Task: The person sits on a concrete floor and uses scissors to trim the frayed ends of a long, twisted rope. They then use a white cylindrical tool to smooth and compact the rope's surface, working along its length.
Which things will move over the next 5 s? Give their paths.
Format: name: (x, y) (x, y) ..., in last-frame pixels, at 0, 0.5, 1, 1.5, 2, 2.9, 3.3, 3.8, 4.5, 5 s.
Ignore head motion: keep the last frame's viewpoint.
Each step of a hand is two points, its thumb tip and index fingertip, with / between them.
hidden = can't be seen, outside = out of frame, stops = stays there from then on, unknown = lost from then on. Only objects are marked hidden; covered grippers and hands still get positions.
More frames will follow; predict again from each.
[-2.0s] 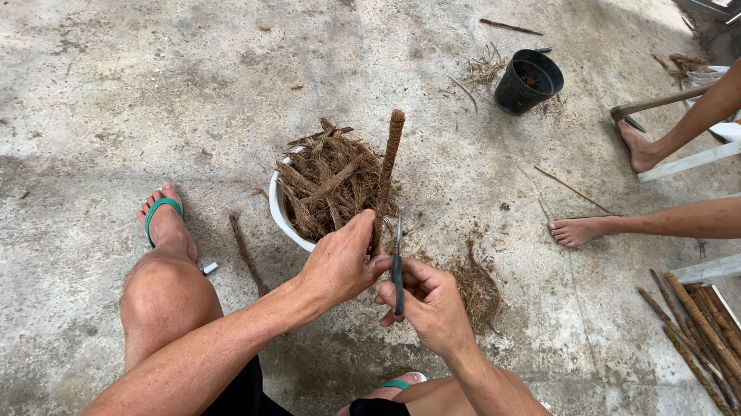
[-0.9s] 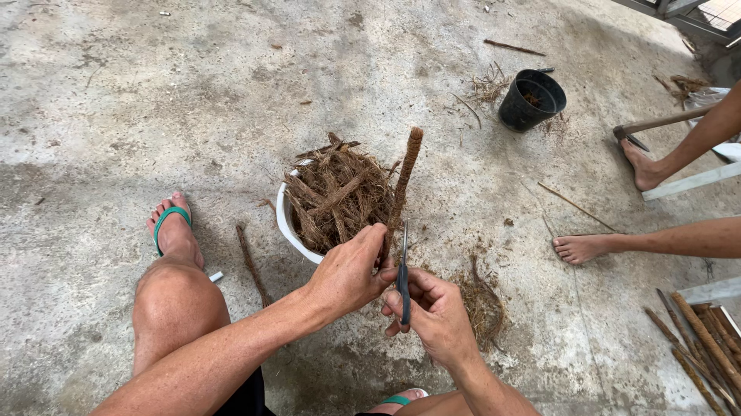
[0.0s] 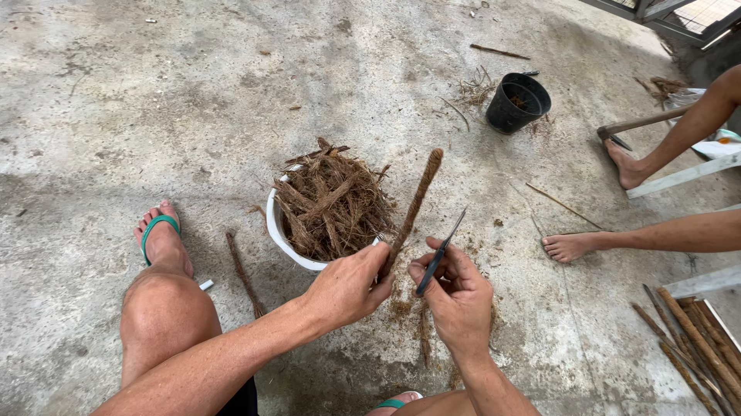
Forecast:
black-handled scissors: (440, 252) (457, 249) (457, 249) (432, 256) (423, 265) (394, 283) (397, 281) (395, 287) (397, 287) (401, 285)
trimmed fiber-wrapped rope stick: (409, 222) (425, 242) (426, 245) (401, 265) (388, 246) (382, 245) (385, 243) stops
left hand: (389, 280)/(381, 272) (399, 298)/(390, 286) (404, 309)/(392, 290) (400, 266)/(404, 243) (388, 246)/(388, 232) (385, 252)/(390, 235) (386, 252)/(392, 236) (388, 255)/(393, 237) (388, 257)/(394, 241) (390, 255)/(384, 244)
right hand: (414, 273)/(426, 246) (428, 264)/(444, 237) (427, 265)/(443, 239) (409, 274)/(421, 247) (399, 290)/(405, 262) (379, 312)/(382, 283) stops

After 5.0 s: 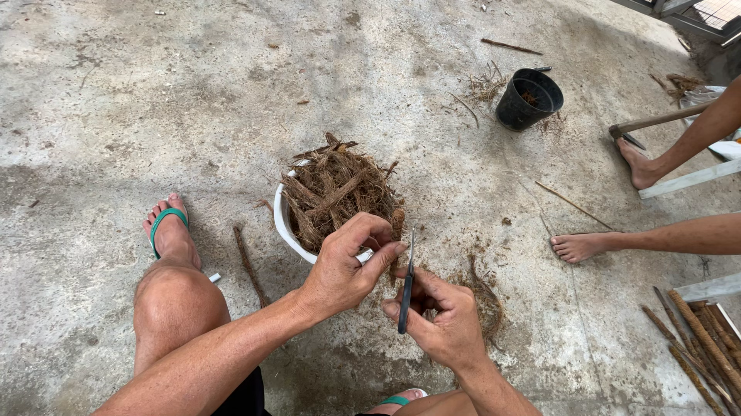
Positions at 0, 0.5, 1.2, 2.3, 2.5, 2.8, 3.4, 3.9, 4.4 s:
black-handled scissors: (409, 281) (397, 285) (399, 283) (420, 275) (418, 273) (403, 271) (410, 261) (412, 262) (417, 259)
trimmed fiber-wrapped rope stick: (396, 237) (395, 237) (393, 239) (398, 233) (401, 225) (410, 222) (410, 228) (404, 227) (405, 224)
left hand: (398, 251)/(393, 239) (398, 253)/(394, 235) (398, 256)/(395, 234) (382, 229)/(383, 216) (371, 215)/(371, 204) (369, 218)/(365, 214) (376, 234)/(380, 232) stops
right hand: (389, 309)/(395, 276) (378, 313)/(382, 285) (383, 312)/(385, 285) (399, 302)/(405, 272) (399, 296)/(406, 270) (390, 295)/(408, 265) (408, 288)/(422, 256) (413, 289)/(425, 259) (414, 289)/(429, 255)

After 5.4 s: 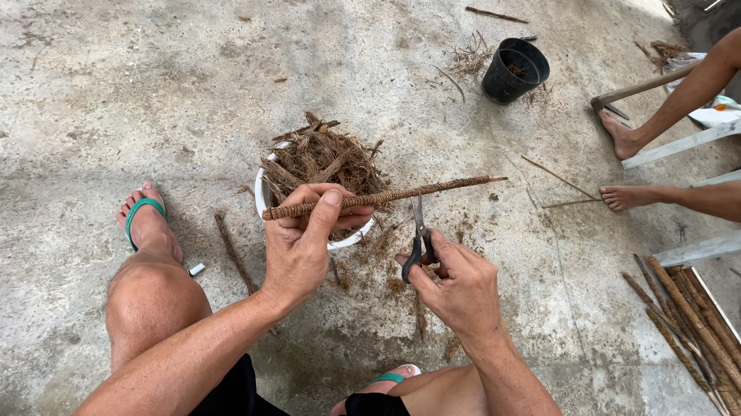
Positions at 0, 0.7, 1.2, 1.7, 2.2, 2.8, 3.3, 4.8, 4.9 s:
black-handled scissors: (419, 238) (416, 235) (434, 231) (437, 227) (432, 235) (430, 239) (430, 240) (442, 229) (450, 224)
trimmed fiber-wrapped rope stick: (386, 196) (387, 204) (389, 208) (389, 214) stops
left hand: (331, 198)/(347, 200) (341, 210)/(359, 209) (352, 222)/(342, 244) (358, 230)/(339, 248) (365, 239)/(349, 248) (364, 241)/(354, 247) (365, 242)/(353, 248) (360, 239)/(347, 249) (360, 239)/(347, 249)
right hand: (410, 259)/(427, 231) (409, 261)/(428, 232) (429, 256)/(444, 227) (426, 251)/(441, 226) (425, 261)/(437, 231) (430, 263)/(435, 233) (420, 267)/(433, 235) (439, 248)/(450, 226) (444, 246)/(456, 221)

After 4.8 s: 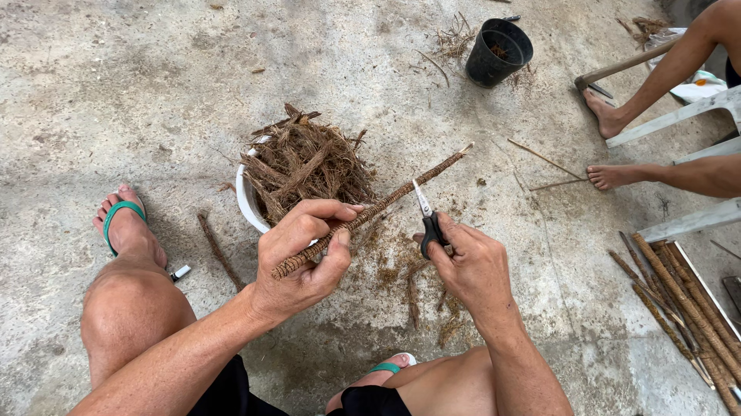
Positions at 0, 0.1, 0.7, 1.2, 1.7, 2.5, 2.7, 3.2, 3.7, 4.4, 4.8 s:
black-handled scissors: (430, 221) (437, 215) (441, 214) (443, 214) (464, 195) (486, 193) (477, 199) (444, 222) (561, 270) (428, 313) (437, 336)
trimmed fiber-wrapped rope stick: (374, 210) (374, 210) (374, 212) (376, 212) (354, 180) (375, 151) (374, 174) (408, 217) (543, 279) (446, 283) outside
left hand: (344, 235)/(331, 246) (344, 235)/(331, 246) (345, 234)/(331, 247) (345, 235)/(332, 246) (294, 189)/(295, 202) (269, 158)/(279, 170) (293, 166)/(297, 183) (305, 184)/(318, 201) (202, 274)/(193, 269) (119, 360)/(102, 357) (132, 353)/(110, 361)
right hand: (427, 240)/(437, 217) (432, 237)/(443, 212) (433, 236)/(444, 213) (434, 235)/(449, 212) (442, 216)/(457, 199) (451, 206)/(475, 182) (455, 205)/(482, 182) (439, 229)/(447, 209) (549, 262)/(557, 257) (420, 309)/(431, 309) (427, 335)/(434, 336)

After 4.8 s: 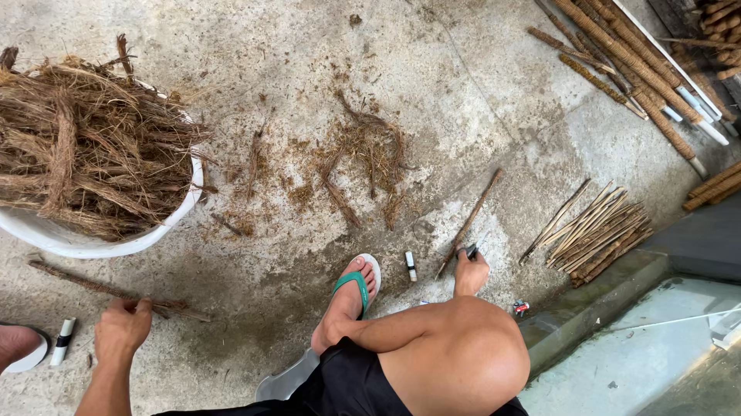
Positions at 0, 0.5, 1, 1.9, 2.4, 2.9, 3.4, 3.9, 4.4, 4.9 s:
black-handled scissors: (471, 252) (490, 299) (500, 308) (520, 327) hidden hidden hidden hidden hidden hidden
fiber-wrapped rope stick with frayed end: (116, 291) (116, 291) (116, 291) (79, 235) outside (182, 235) (271, 218) (331, 181) (400, 206) (444, 196)
small white tube wound with black thread: (410, 266) (410, 266) (410, 266) (426, 303) (413, 390) outside outside outside hidden hidden
left hand: (150, 298)/(135, 306) (178, 253)/(166, 257) (172, 243)/(167, 242) (210, 203)/(207, 204) (239, 175)/(244, 167) (275, 232)/(300, 215) (290, 260)/(310, 208) (303, 246)/(342, 255) (307, 285)/(341, 284) (335, 331)/(337, 274)
right hand: (459, 252)/(468, 252) (476, 278)/(481, 280) (461, 265)/(464, 271) (454, 287)/(471, 283) (544, 286)/(551, 266) (337, 260)/(339, 231) (327, 241)/(326, 228) (348, 240)/(345, 231) (376, 257)/(364, 237) (393, 257)/(379, 245)

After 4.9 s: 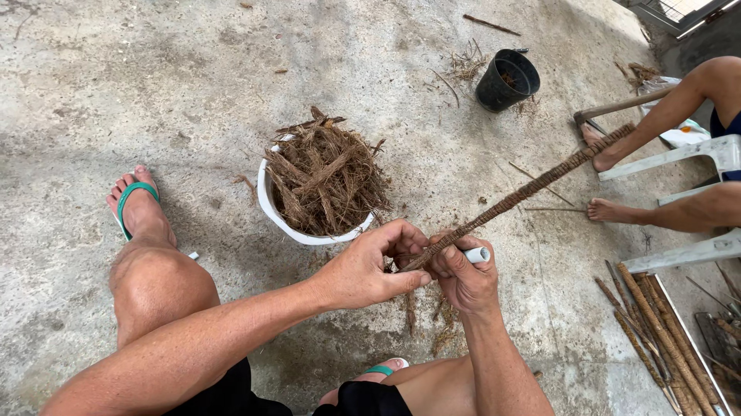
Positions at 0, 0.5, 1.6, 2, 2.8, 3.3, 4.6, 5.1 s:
fiber-wrapped rope stick with frayed end: (509, 202) (517, 203) (498, 188) (495, 189) (507, 207) (519, 211) (513, 217) (516, 234)
small white tube wound with black thread: (475, 255) (482, 255) (459, 258) (460, 260) (472, 271) (471, 269) (471, 277) (480, 282)
left hand: (427, 282)/(424, 251) (428, 270)/(435, 260) (414, 244)/(425, 237) (413, 243)/(421, 245) (414, 255)/(418, 263) (415, 256)/(412, 264) (417, 271)/(417, 272) (415, 267)/(425, 269)
right hand: (452, 252)/(440, 246) (461, 253)/(448, 248) (423, 248)/(426, 222) (423, 252)/(424, 227) (431, 266)/(429, 247) (431, 268)/(427, 255) (431, 282)/(425, 263) (447, 277)/(441, 265)

